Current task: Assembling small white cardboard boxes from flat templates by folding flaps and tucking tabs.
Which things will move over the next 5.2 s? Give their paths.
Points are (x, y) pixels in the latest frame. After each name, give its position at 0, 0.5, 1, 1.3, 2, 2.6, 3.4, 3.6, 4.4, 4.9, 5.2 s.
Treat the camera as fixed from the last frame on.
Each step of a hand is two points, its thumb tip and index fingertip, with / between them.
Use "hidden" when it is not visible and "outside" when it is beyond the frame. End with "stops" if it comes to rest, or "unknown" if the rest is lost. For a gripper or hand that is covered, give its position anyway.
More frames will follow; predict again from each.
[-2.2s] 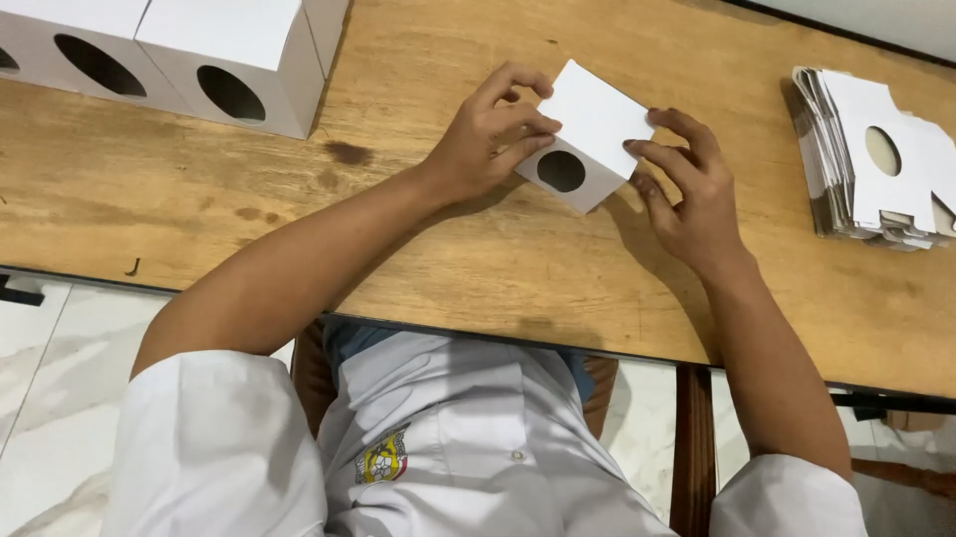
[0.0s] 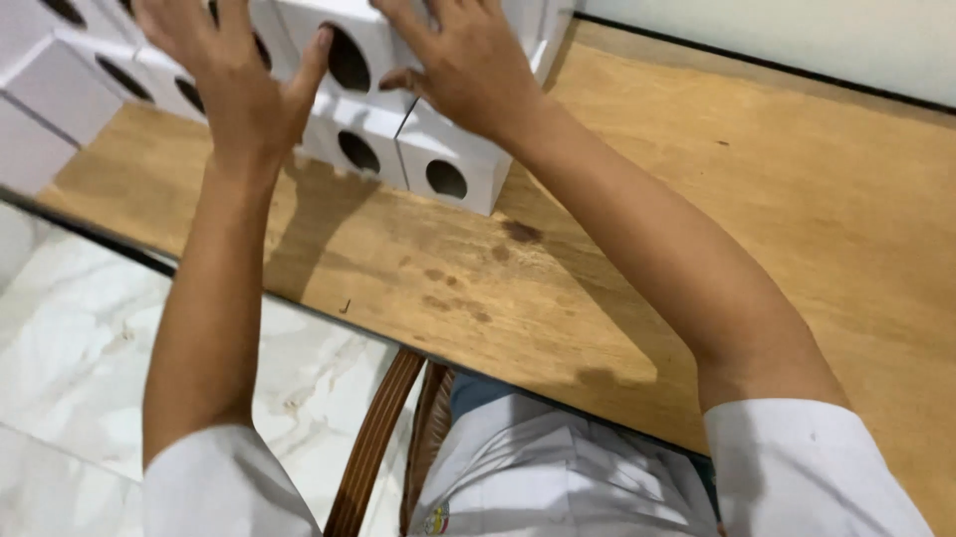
white cardboard box with oval window: (356, 52) (380, 99) stops
white cardboard box template with oval window: outside outside outside (954, 270) (783, 228) (767, 253) (755, 251) (749, 253) (864, 292) (837, 288) (853, 284)
left hand: (331, 28)/outside (784, 250)/(795, 216) outside (914, 388)/(950, 346) (729, 266)/(708, 176) (741, 316)/(768, 284) (754, 299)/(769, 293) (778, 303)/(790, 292) (753, 289)/(773, 288) (740, 243)/(765, 235) (750, 276)/(771, 238)

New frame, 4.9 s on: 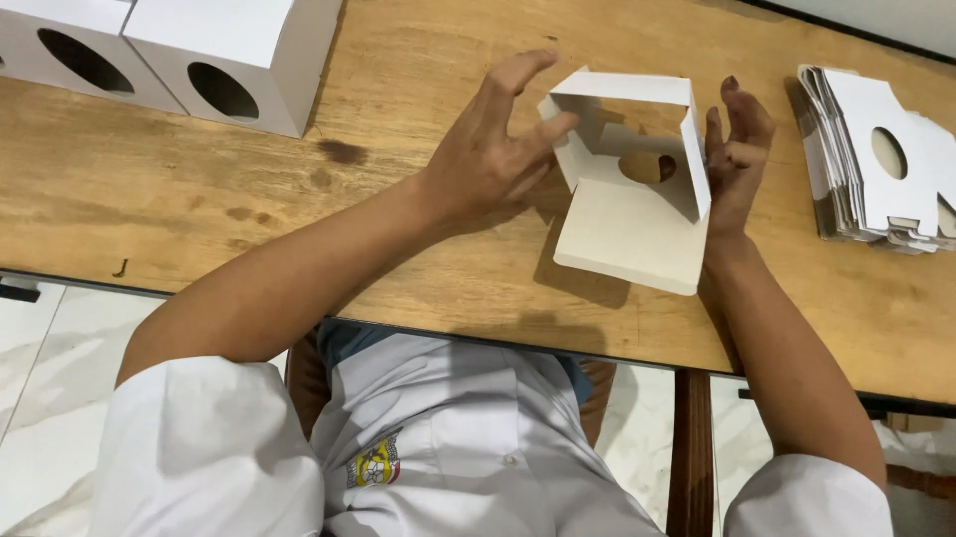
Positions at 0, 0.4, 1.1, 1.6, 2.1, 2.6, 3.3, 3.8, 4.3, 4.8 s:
white cardboard box template with oval window: (630, 167) (642, 160) (592, 177) (645, 126) (628, 142) (608, 116) (591, 97) (595, 101) (601, 115) (591, 102)
left hand: (553, 136)/(567, 122) (559, 167)/(574, 125) (546, 118)/(547, 84) (574, 144)/(544, 63) (562, 183)/(571, 152) (586, 182)/(576, 119) (571, 161)/(543, 140) (562, 128)/(565, 123) (565, 127)/(564, 146) (589, 201)/(584, 170)
right hand: (718, 160)/(726, 116) (654, 157)/(702, 109) (670, 159)/(668, 112) (681, 188)/(795, 91) (648, 185)/(678, 189) (642, 227)/(622, 200) (573, 182)/(698, 71) (582, 177)/(664, 118) (604, 279)/(616, 185) (628, 139)/(655, 143)

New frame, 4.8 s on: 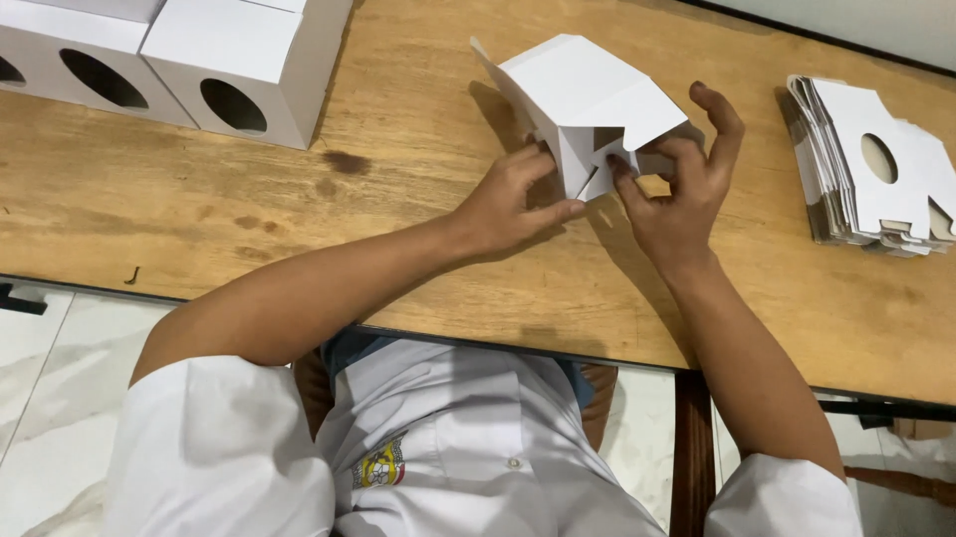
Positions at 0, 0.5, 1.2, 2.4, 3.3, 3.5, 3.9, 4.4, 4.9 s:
left hand: (585, 206)/(579, 177) (581, 200)/(581, 180) (574, 182)/(549, 118) (552, 141)/(539, 100) (566, 189)/(547, 150) (565, 184)/(547, 147) (566, 190)/(552, 150) (566, 170)/(534, 166) (572, 210)/(545, 188)
right hand: (621, 147)/(647, 150) (626, 154)/(618, 143) (634, 148)/(642, 138) (589, 214)/(635, 145) (584, 180)/(649, 133) (587, 175)/(654, 122) (604, 170)/(643, 126) (603, 166)/(615, 175) (609, 184)/(612, 186)

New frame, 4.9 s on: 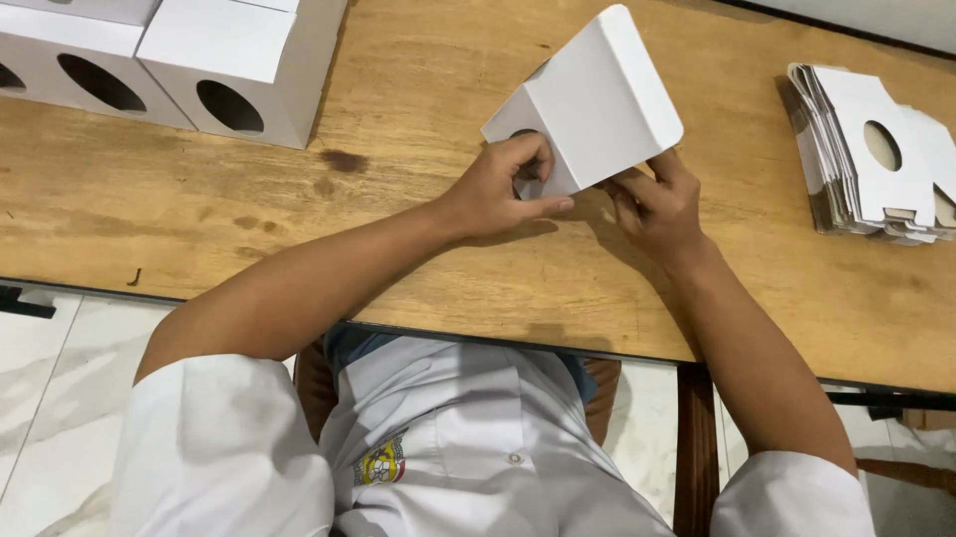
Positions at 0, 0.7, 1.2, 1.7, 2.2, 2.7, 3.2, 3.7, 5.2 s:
white cardboard box template with oval window: (575, 116) (561, 114) (552, 165) (548, 175) (557, 153) (551, 147) (562, 163) (566, 179) (569, 193)
left hand: (569, 203)/(541, 181) (572, 192)/(543, 170) (508, 128)/(547, 123) (515, 75)/(497, 75) (580, 200)/(568, 166) (564, 195)/(557, 187) (538, 115)/(523, 65) (556, 216)/(560, 88) (551, 161)/(574, 135)
right hand: (607, 176)/(609, 178) (592, 168)/(590, 179) (665, 180)/(643, 139) (586, 196)/(592, 173) (594, 174)/(590, 173) (587, 169)/(590, 171) (632, 150)/(674, 116) (623, 164)/(638, 145) (590, 218)/(590, 218)

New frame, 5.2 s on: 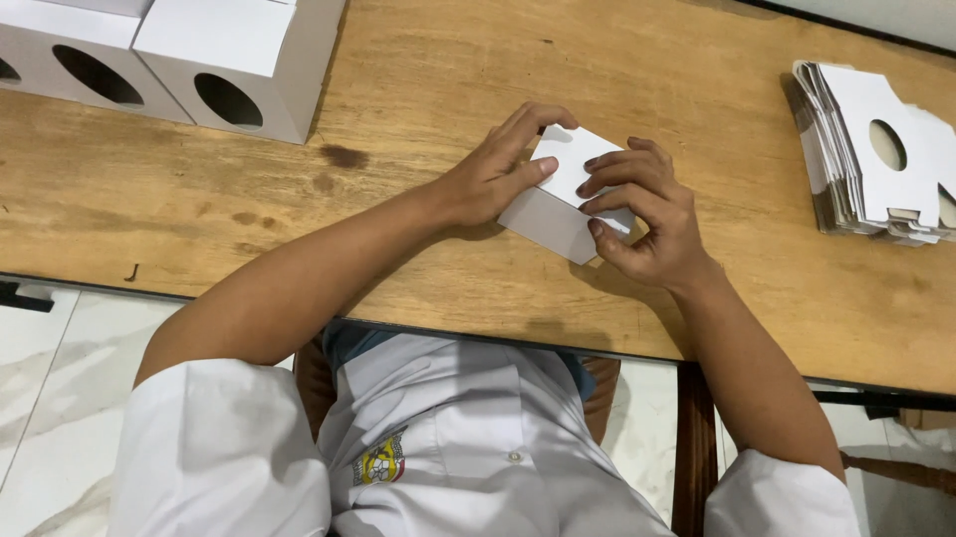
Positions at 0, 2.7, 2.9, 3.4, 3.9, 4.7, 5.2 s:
white cardboard box template with oval window: (571, 191) outside outside outside outside outside hidden
white cardboard box template with oval window: (886, 145) (886, 145) (886, 145) (886, 145) (897, 140) (576, 135) (525, 148)
right hand: (591, 216)/(591, 216) outside (312, 20)/outside (648, 206)/(659, 141) (849, 164)/(892, 130) (620, 203)/(609, 180) (586, 186)/(591, 182)

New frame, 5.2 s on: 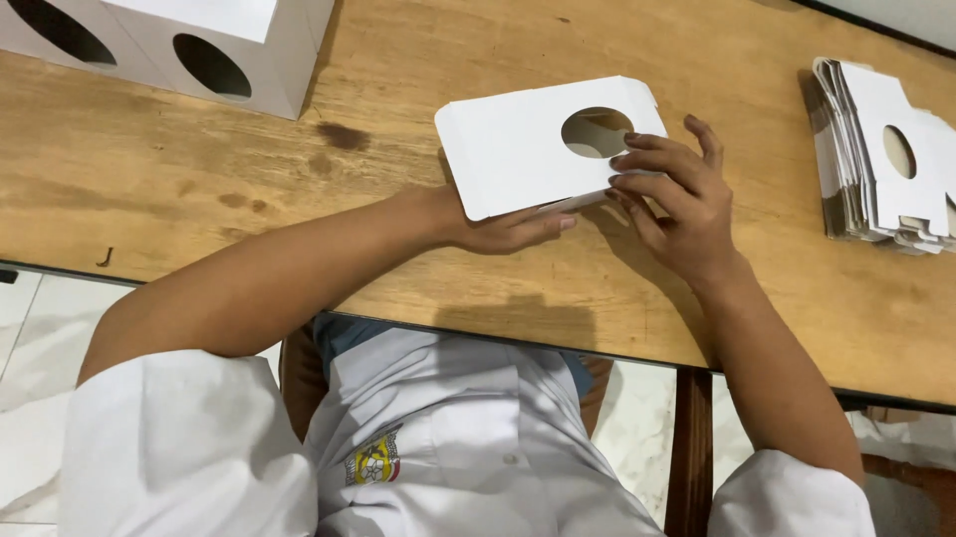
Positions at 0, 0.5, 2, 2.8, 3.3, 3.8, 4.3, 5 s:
white cardboard box template with oval window: (553, 149) (551, 144) (582, 149) (580, 130) (607, 138) (606, 132) (619, 134) (619, 156)
left hand: (573, 234)/(570, 202) (568, 233)/(575, 199) (518, 81)/(548, 106) (561, 151)/(545, 71) (559, 141)/(541, 94) (591, 204)/(603, 97) (595, 221)/(619, 128) (544, 155)/(568, 80)
right hand: (605, 188)/(612, 184) (597, 177)/(594, 191) (686, 174)/(681, 115) (641, 154)/(683, 91) (649, 137)/(662, 147) (667, 157)/(699, 112) (682, 167)/(715, 164) (622, 253)/(673, 135)

